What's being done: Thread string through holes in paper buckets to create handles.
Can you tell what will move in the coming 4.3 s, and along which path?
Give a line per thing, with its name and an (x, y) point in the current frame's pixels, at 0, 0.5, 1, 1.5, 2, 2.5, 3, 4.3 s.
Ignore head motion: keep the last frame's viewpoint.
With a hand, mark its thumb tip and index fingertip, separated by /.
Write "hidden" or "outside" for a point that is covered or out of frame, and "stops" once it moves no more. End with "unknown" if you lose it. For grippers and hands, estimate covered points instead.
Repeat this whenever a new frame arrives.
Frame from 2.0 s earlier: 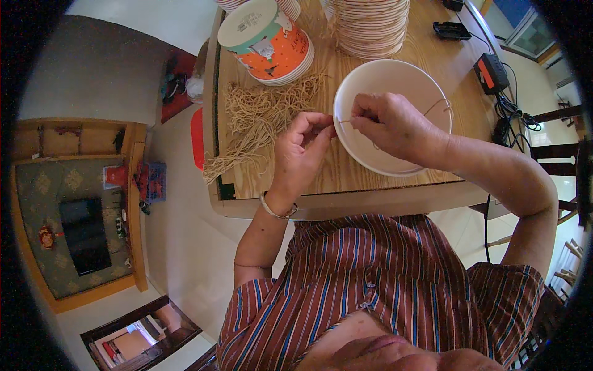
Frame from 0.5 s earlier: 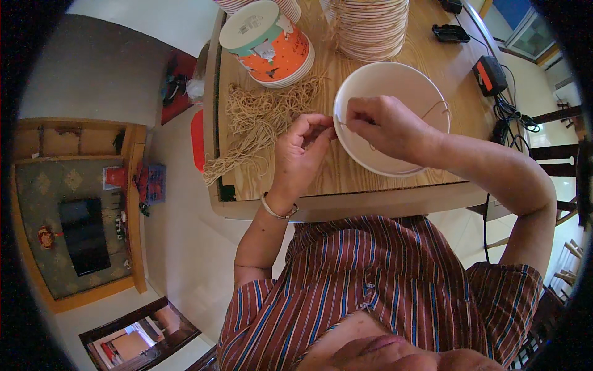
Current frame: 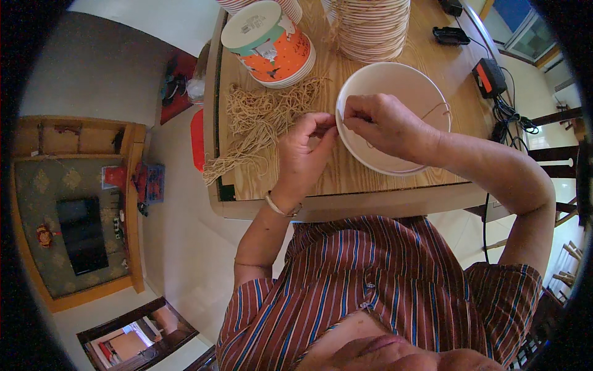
orange paper bucket with white interior: (393, 119) (394, 118) (394, 117) (395, 123) (385, 130) stops
left hand: (333, 130)/(331, 117) (336, 126)/(333, 117) (317, 119)/(315, 116) (333, 117)/(334, 111) (335, 116)/(337, 109) (345, 111)/(346, 106) (303, 114)/(308, 101) (312, 130)/(314, 126)
right hand: (350, 122)/(354, 120) (347, 119)/(353, 120) (352, 120)/(355, 118) (351, 131)/(350, 130) (349, 147)/(349, 139) (359, 152)/(342, 135) (359, 143)/(347, 128) (350, 142)/(344, 131)

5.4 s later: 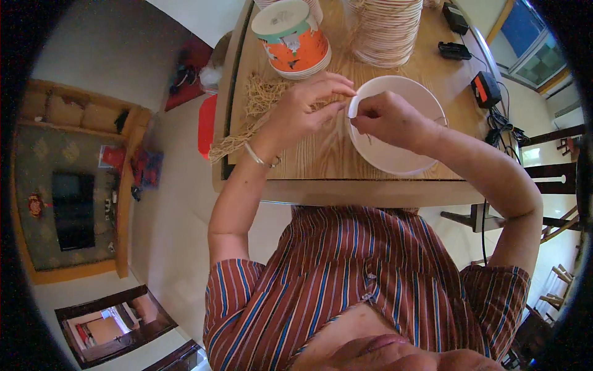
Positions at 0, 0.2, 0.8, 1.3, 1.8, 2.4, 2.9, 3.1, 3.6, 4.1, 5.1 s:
tan twine string: (435, 121) (438, 120) (439, 121) (437, 121) (431, 119) (429, 114) (429, 109) (428, 106) (433, 105) stops
left hand: (344, 108)/(352, 92) (343, 134)/(346, 120) (358, 147)/(361, 139) (346, 135)/(344, 128) (343, 130)/(344, 123) (346, 126)/(350, 119) (350, 128)/(352, 121) (349, 128)/(351, 123) (351, 130)/(353, 122) (352, 131)/(353, 127) (354, 125)/(357, 122)
right hand: (356, 120)/(364, 123) (355, 123)/(363, 135) (356, 125)/(362, 138) (354, 130)/(355, 131) (357, 133)/(359, 127) (358, 124)/(362, 116) (362, 125)/(363, 114) (364, 133)/(362, 120) (361, 125)/(363, 129) (364, 124)/(366, 128) (372, 128)/(367, 120)

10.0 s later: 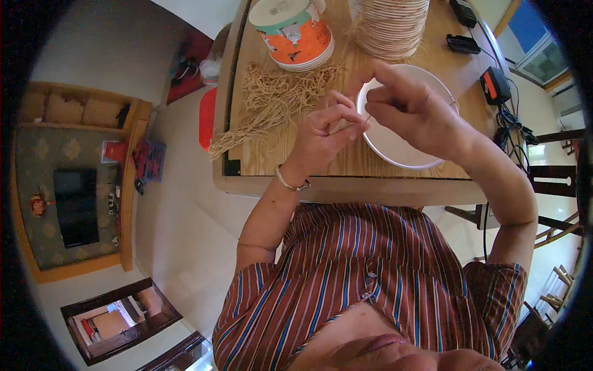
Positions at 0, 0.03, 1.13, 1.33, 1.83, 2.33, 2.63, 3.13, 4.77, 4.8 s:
orange paper bucket with white interior: (408, 117) (407, 117) (405, 121) (408, 118) (403, 123) (400, 133) (397, 137) (393, 149) hidden hidden
tan twine string: (369, 117) (369, 116) (401, 85) (392, 74) (378, 81) (374, 85) (366, 91) hidden hidden hidden
left hand: (363, 130)/(362, 123) (363, 130)/(362, 123) (352, 122)/(355, 121) (355, 121)/(354, 122) (337, 113)/(342, 120) (352, 109)/(346, 101) (348, 106)/(345, 115) (345, 134)/(343, 134) unknown
right hand: (369, 112)/(356, 98) (370, 111)/(357, 97) (424, 69)/(426, 70) (403, 58)/(401, 61) (405, 72)/(405, 80) (401, 76)/(400, 84) (399, 92)/(397, 98) (433, 139)/(444, 142) unknown

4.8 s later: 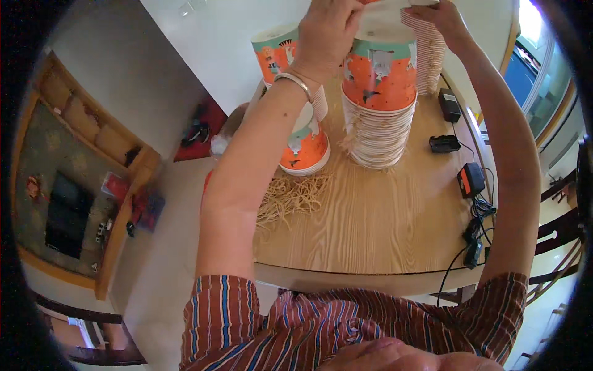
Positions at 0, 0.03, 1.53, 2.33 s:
orange paper bucket with white interior: (394, 3) (393, 4) (380, 60) (379, 71)
left hand: (358, 8)/(353, 4) (361, 12)/(354, 8) (353, 99)/(360, 91) (355, 110)/(361, 103)
right hand: (412, 8)/outside (410, 11)/outside (407, 59)/(399, 49) (404, 67)/(397, 62)

